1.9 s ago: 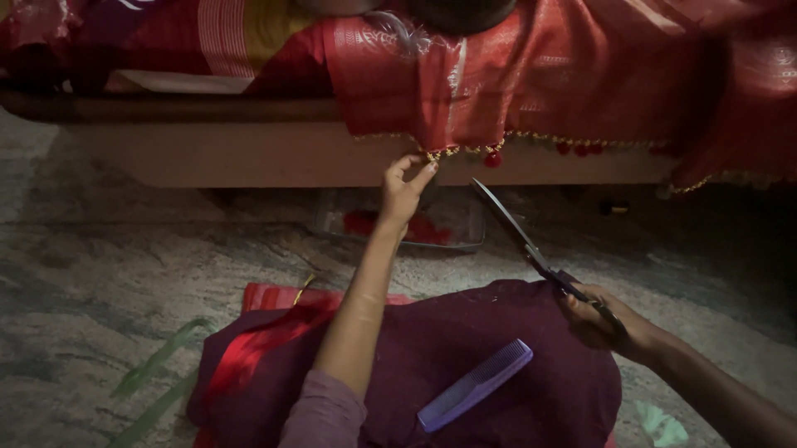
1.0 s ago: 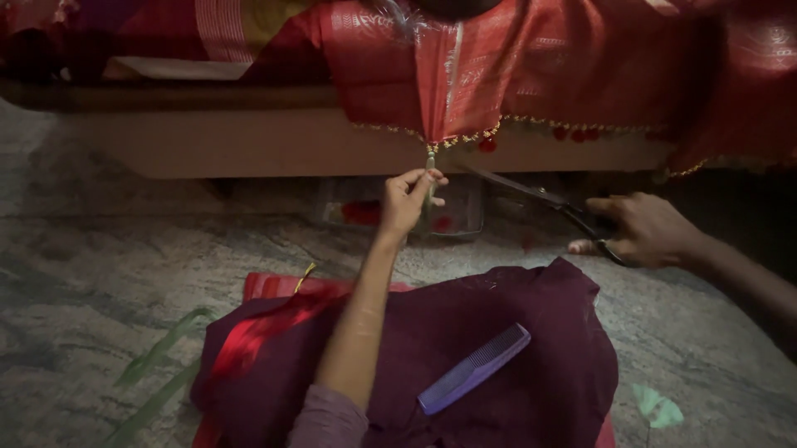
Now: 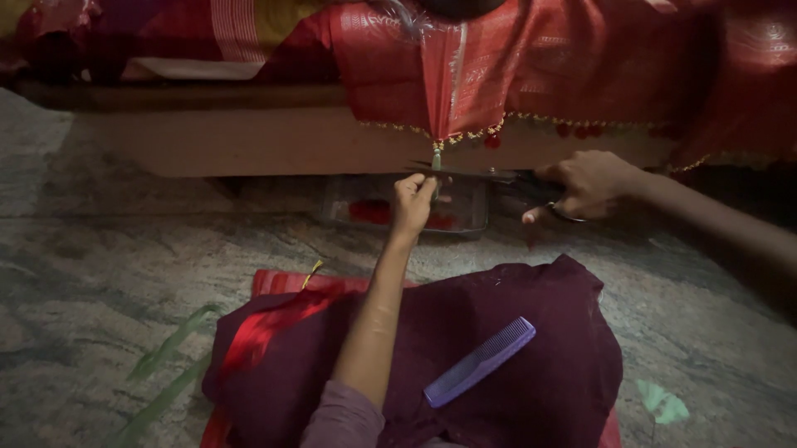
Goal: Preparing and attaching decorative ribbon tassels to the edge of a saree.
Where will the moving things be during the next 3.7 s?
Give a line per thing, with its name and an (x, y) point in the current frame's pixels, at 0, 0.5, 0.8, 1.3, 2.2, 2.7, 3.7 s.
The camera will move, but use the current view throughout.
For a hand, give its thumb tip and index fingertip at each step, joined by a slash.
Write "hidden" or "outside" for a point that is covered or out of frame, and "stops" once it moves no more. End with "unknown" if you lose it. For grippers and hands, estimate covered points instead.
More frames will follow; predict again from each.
black-handled scissors: (517, 180) (521, 185) (522, 190) (501, 395) (462, 418) (438, 432) (438, 432)
light green thread bundle: (436, 192) (443, 189) (445, 188) (391, 238) (379, 277) (405, 301) (664, 399)
red saree with beaded edge: (563, 67) (573, 65) (577, 69) (524, 95) stops
left hand: (435, 176)/(447, 182) (438, 174)/(440, 183) (441, 173)/(440, 184) (384, 215)/(395, 213) (377, 256)/(387, 256) (390, 217)/(400, 218) (391, 151)/(410, 145)
right hand: (531, 221)/(543, 183) (530, 220)/(556, 202) (535, 216)/(554, 198) (523, 403)/(514, 392) (399, 312)/(408, 289) (429, 339)/(423, 351) (650, 312)/(657, 316)

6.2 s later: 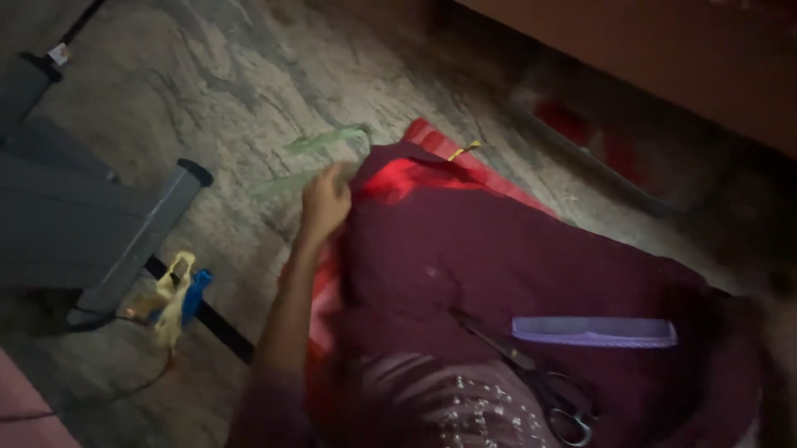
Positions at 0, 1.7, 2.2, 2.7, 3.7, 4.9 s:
red thread bundle with needle: (405, 178) (776, 262) outside outside (625, 168) (629, 156)
left hand: (350, 182)/(350, 164) (578, 289)/(586, 293) (656, 96)/(644, 86) (648, 85)/(649, 88) (645, 104)/(648, 108) (670, 87)/(672, 67)
right hand: (722, 271)/(742, 249) outside unknown

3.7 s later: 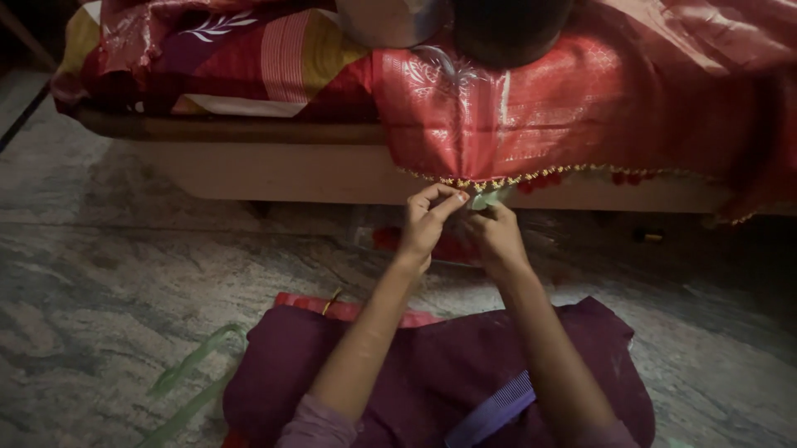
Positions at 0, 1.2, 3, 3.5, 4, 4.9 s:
red thread bundle with needle: (473, 243) (463, 250) (506, 101) (503, 106) (532, 281) (468, 250)
red saree with beaded edge: (579, 102) (543, 106) (604, 105) (607, 107) (595, 110) (587, 101)
left hand: (460, 196)/(464, 198) (465, 192)/(460, 176) (468, 178)/(493, 180) (475, 186)/(489, 179) (459, 181)/(448, 175) (462, 180)/(450, 188)
right hand: (463, 211)/(463, 207) (478, 188)/(471, 184) unknown

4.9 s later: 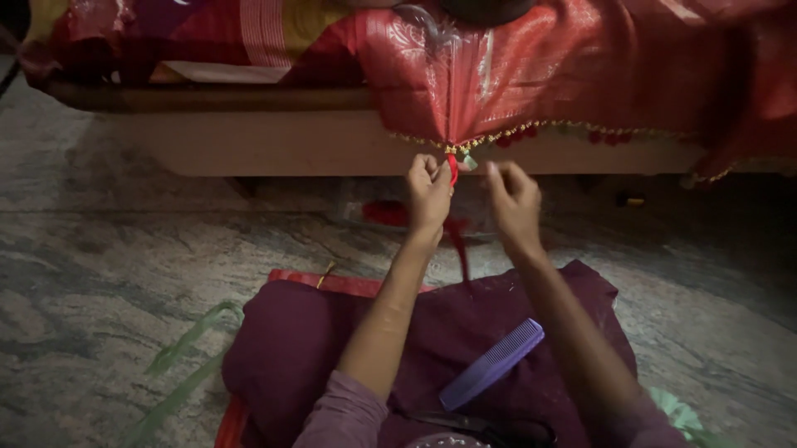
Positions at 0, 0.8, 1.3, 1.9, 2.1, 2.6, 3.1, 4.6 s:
red thread bundle with needle: (457, 230) (455, 211) (455, 215) (469, 205) (476, 222) (474, 273) (462, 273) (478, 225)
red saree with beaded edge: (570, 72) (585, 67) (583, 64) (599, 87) stops
left hand: (449, 160)/(438, 169) (460, 165)/(474, 169) (461, 171)/(458, 164) (452, 152)/(486, 167) (452, 157)/(486, 172) (458, 193)/(474, 193) (383, 209)/(396, 211) (446, 169)/(462, 165)
right hand: (480, 174)/(474, 184) (465, 184)/(453, 185) (461, 160)/(449, 162) (476, 222)/(457, 216) (487, 269)/(471, 254) (548, 343)/(532, 332) (595, 313)/(588, 305) (501, 268)/(493, 272)

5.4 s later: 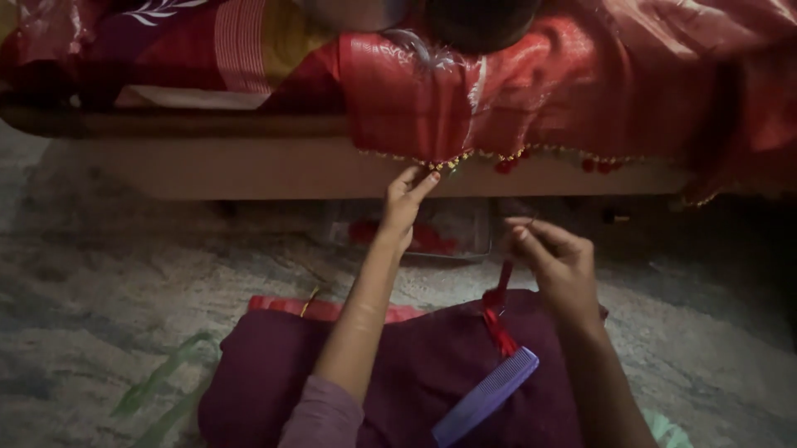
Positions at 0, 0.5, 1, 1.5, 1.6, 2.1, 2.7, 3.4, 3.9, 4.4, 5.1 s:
red thread bundle with needle: (496, 311) (477, 300) (485, 306) (465, 286) (462, 281) (460, 274) (454, 218) (463, 223) (438, 195) (431, 207) (434, 207)
red saree with beaded edge: (567, 87) (561, 88) (565, 84) (564, 79) (562, 79) (550, 84) (560, 82) (568, 78) (564, 76) stops
left hand: (433, 177)/(432, 168) (437, 182)/(440, 186) (428, 168)/(428, 165) (429, 178)/(432, 180) (429, 178)/(433, 181) (433, 178)/(434, 182) (440, 163)/(447, 145) (438, 147)/(454, 140) (425, 141)/(448, 143) (433, 148)/(451, 140) (422, 145)/(446, 138)
right hand: (522, 231)/(512, 220) (478, 229)/(477, 206) (478, 239)/(477, 228) (449, 203)/(446, 194) (443, 195)/(441, 188) (439, 180)/(437, 175) (459, 154)/(457, 148) (453, 126)/(446, 116) (442, 134)/(437, 125) stops

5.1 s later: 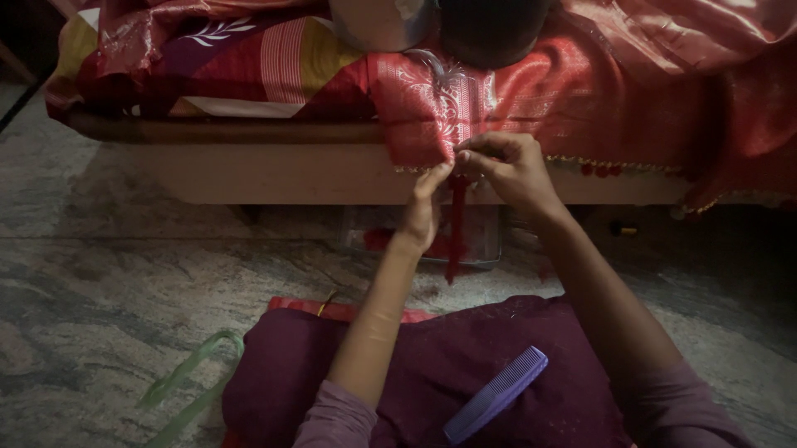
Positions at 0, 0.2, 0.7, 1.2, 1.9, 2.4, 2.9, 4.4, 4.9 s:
red thread bundle with needle: (456, 224) (456, 224) (453, 224) (458, 225) (473, 155) (477, 121) (481, 117) (508, 139) (502, 127)
red saree with beaded edge: (580, 100) (581, 100) (582, 102) (587, 103) (569, 122) (566, 110) (569, 112) (573, 117) (583, 114)
left hand: (444, 165)/(466, 158) (453, 168)/(472, 161) (460, 169)/(475, 163) (464, 167)/(483, 164) (464, 173)/(478, 174) (466, 169)/(480, 175) (470, 170)/(484, 175) (422, 157)/(467, 157) (436, 158)/(469, 167)
right hand: (464, 156)/(458, 148) (466, 155)/(460, 148) (466, 142)/(460, 135) (479, 130)/(470, 124) (500, 33)/(494, 30) outside unknown

